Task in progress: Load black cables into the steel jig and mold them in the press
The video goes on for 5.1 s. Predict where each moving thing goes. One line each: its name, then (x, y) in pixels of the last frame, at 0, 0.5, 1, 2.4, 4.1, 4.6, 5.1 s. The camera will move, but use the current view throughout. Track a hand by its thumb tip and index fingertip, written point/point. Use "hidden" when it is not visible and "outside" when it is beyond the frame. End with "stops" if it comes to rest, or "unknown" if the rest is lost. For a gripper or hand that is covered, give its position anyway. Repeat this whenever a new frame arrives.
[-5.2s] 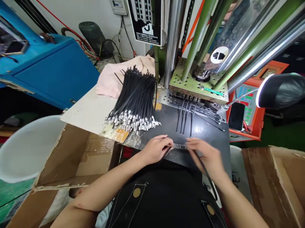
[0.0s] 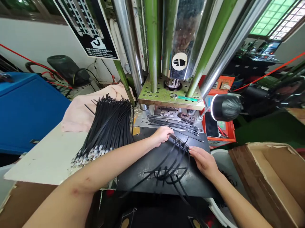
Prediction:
steel jig bar: (164, 173) (164, 173) (164, 173) (167, 115) hidden hidden hidden
steel jig bar: (180, 144) (192, 151) hidden (191, 152) (191, 152) (188, 159) (151, 178)
set of black cables: (171, 163) (177, 164) (182, 145) hidden hidden hidden hidden
set of black cables: (167, 187) (167, 187) (167, 187) (163, 137) stops
left hand: (173, 131)/(172, 133) (182, 139)/(180, 142) (180, 152)/(178, 150) (159, 110)/(159, 106) (126, 187)/(130, 188) (139, 193)/(143, 191) (134, 183)/(139, 175)
right hand: (193, 154)/(187, 151) (222, 162)/(219, 151) (199, 142)/(190, 137) (177, 109)/(174, 106) unknown

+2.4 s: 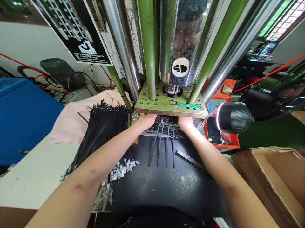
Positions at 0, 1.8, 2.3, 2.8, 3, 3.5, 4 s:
steel jig bar: (192, 161) (192, 161) (191, 172) (151, 199) stops
left hand: (158, 115)/(159, 111) (124, 203)/(128, 203) (137, 218)/(142, 213) (132, 203)/(137, 193) (111, 213)/(116, 205) (123, 209)/(132, 203) (153, 172)/(154, 168)

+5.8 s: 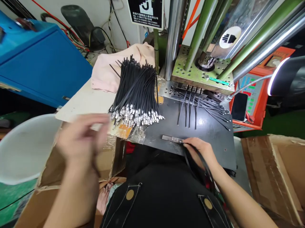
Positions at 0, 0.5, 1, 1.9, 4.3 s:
set of black cables: (188, 110) (188, 110) (188, 110) (188, 110) (218, 142)
set of black cables: (203, 163) (188, 158) (187, 159) (184, 155) (184, 155)
left hand: (130, 132)/(132, 129) (174, 141)/(178, 141) (170, 140)/(176, 134) (148, 113)/(151, 111) (216, 113)/(212, 115)
right hand: (187, 144)/(183, 144) (187, 146)/(182, 146) (195, 146)/(190, 146) (153, 109)/(159, 115) (267, 116)/(256, 117)

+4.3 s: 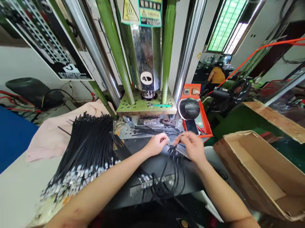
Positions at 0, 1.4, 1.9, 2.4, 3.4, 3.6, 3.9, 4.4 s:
steel jig bar: (175, 147) hidden (174, 154) stops
steel jig bar: (152, 184) hidden (153, 123) (152, 120) (150, 118) hidden hidden hidden
set of black cables: (157, 197) hidden (159, 160) (152, 144) (150, 142) stops
left hand: (167, 140)/(166, 143) (142, 187)/(137, 185) (140, 131)/(143, 126) unknown

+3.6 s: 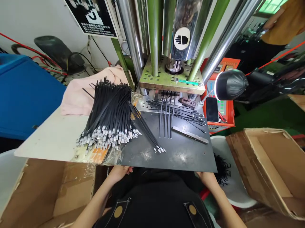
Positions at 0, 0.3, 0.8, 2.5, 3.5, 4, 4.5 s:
steel jig bar: (190, 135) (190, 135) (188, 134) (175, 159) (173, 159) (173, 159) (178, 159)
set of black cables: (147, 130) (147, 130) (147, 130) (174, 176) (178, 173) stops
left hand: (134, 161)/(131, 170) (130, 164)/(130, 172) (149, 168)/(149, 169) (164, 159)/(167, 160) (158, 146)/(159, 146) unknown
right hand: (194, 166)/(193, 157) (194, 165)/(192, 157) (193, 148)/(192, 143) (185, 161)/(184, 163) (169, 146)/(167, 148) (176, 145)/(173, 146) (200, 164)/(197, 165)

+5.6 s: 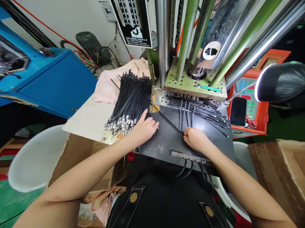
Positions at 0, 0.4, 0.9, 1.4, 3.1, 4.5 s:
steel jig bar: hidden hidden hidden hidden (191, 96) (214, 142)
set of black cables: (187, 114) (187, 114) (187, 114) (187, 114) (184, 129) (201, 119)
set of black cables: (168, 120) (164, 121) (164, 122) (171, 127) (169, 120) (169, 120)
left hand: (155, 126)/(158, 124) (178, 144)/(176, 143) (158, 126)/(158, 127) (165, 130)/(170, 123) (183, 90)/(183, 95) (194, 126)/(195, 117)
right hand: (187, 136)/(185, 137) (183, 137)/(182, 138) (168, 143)/(177, 134) (187, 142)/(190, 144) (206, 102)/(203, 97) (220, 126)/(213, 114)

